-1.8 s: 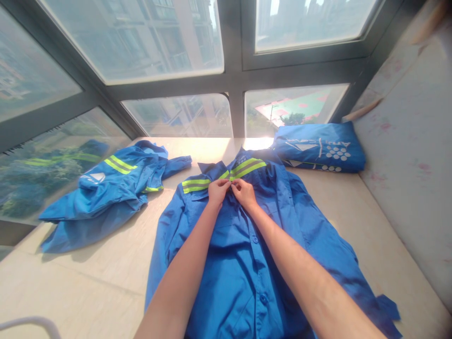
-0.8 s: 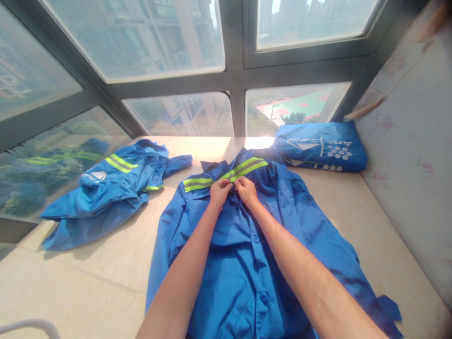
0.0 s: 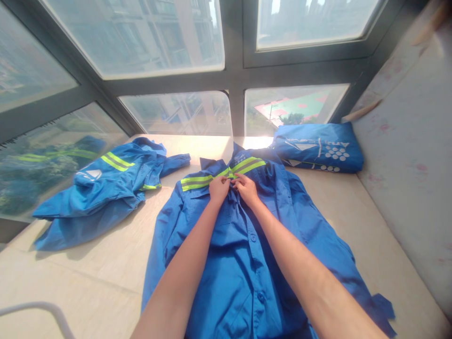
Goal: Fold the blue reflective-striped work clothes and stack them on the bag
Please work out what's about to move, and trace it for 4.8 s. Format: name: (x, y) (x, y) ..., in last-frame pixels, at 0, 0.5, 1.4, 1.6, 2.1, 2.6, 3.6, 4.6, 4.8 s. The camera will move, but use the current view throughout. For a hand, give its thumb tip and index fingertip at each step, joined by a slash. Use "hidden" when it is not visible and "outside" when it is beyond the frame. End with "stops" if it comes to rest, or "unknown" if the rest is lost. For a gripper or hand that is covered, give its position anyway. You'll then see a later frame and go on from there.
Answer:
blue work jacket with reflective stripes: (246, 241) (241, 235) (230, 213) (232, 215) (230, 220) (233, 205) (234, 226) stops
left hand: (229, 181)/(229, 181) (220, 200)/(219, 187) (194, 232)/(196, 217) (183, 265)/(181, 239) (115, 274)/(122, 258) (143, 277)/(144, 261) (122, 315)/(132, 293) (137, 324)/(152, 298) (148, 331)/(164, 297)
right hand: (236, 184)/(231, 176) (238, 197)/(235, 184) (241, 241)/(234, 225) (279, 273)/(269, 254) (318, 272)/(310, 269) (375, 250)/(372, 244) (369, 267)/(357, 253) (361, 288)/(338, 263) (349, 307)/(322, 273)

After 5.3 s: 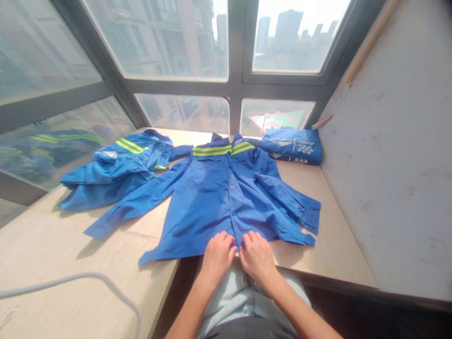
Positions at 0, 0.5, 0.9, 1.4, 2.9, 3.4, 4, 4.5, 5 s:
left hand: (233, 246)/(234, 245) (233, 244)/(235, 246) (236, 242)/(239, 242) (235, 241)/(238, 243) (234, 235)/(235, 235) stops
right hand: (244, 245)/(244, 246) (247, 244)/(242, 244) (243, 237)/(241, 238) (243, 238)/(240, 238) (242, 235)/(237, 235) (239, 237)/(237, 240) (239, 235)/(236, 239) (240, 234)/(237, 238) (238, 237)/(239, 241)

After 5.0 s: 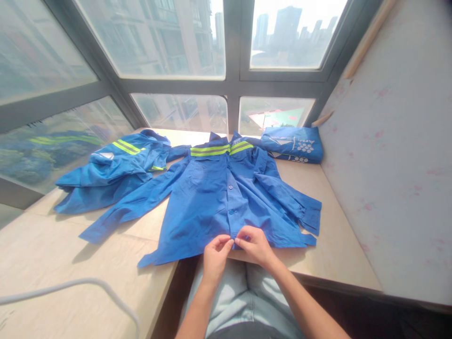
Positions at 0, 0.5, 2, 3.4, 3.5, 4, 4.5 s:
left hand: (233, 240)/(232, 239) (231, 240)/(231, 239) (153, 256)/(161, 246) (159, 255)/(165, 250) (160, 254)/(168, 249) (166, 252)/(172, 251) (167, 257)/(178, 253)
right hand: (236, 239)/(238, 244) (235, 237)/(237, 241) (304, 229)/(295, 224) (315, 237)/(305, 224) (316, 231)/(309, 221) (310, 219)/(306, 212) (300, 231)/(299, 231)

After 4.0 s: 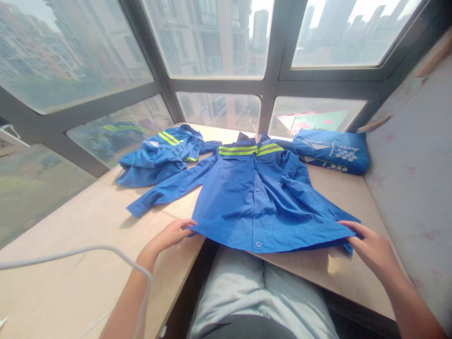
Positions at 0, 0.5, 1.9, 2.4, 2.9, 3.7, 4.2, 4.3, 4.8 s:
blue work jacket with reflective stripes: (256, 193) (255, 194) (255, 207) (255, 98) (249, 94) (248, 188) (246, 191) stops
right hand: (344, 231)/(338, 223) (329, 241)/(327, 241) (380, 207)/(368, 199) outside outside (342, 224)/(335, 219) (327, 236)/(319, 231) (310, 221)/(302, 215) (277, 220)/(276, 205)

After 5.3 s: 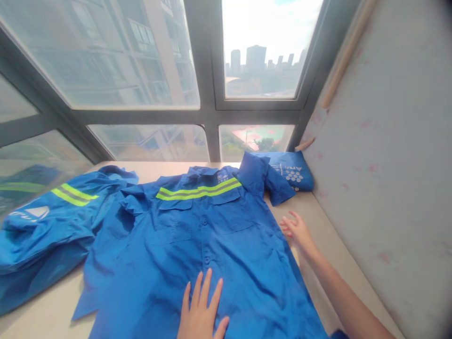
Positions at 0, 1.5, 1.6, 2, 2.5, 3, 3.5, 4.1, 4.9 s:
blue work jacket with reflective stripes: (206, 252) (198, 288) (197, 290) (198, 307) (194, 305) (191, 304) (189, 307) (199, 314) (206, 285)
left hand: (215, 311)/(223, 281) (212, 315)/(216, 292) (211, 314)/(216, 292) (227, 308)/(232, 288) (230, 317)/(239, 292) (232, 316)/(239, 292) (228, 314)/(236, 300) (252, 255)/(251, 241) outside

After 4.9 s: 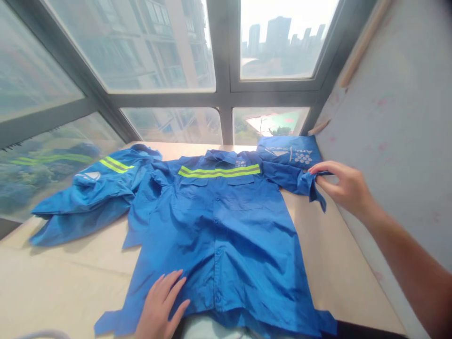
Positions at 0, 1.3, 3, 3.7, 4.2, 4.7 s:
blue work jacket with reflective stripes: (218, 226) (222, 227) (224, 218) (223, 221) stops
left hand: (185, 297)/(187, 278) (174, 323)/(187, 310) unknown
right hand: (318, 177)/(311, 175) (276, 209)/(272, 209) (275, 271)/(259, 259) (293, 244)/(285, 243) (309, 261)/(300, 246) (305, 266)/(301, 258)

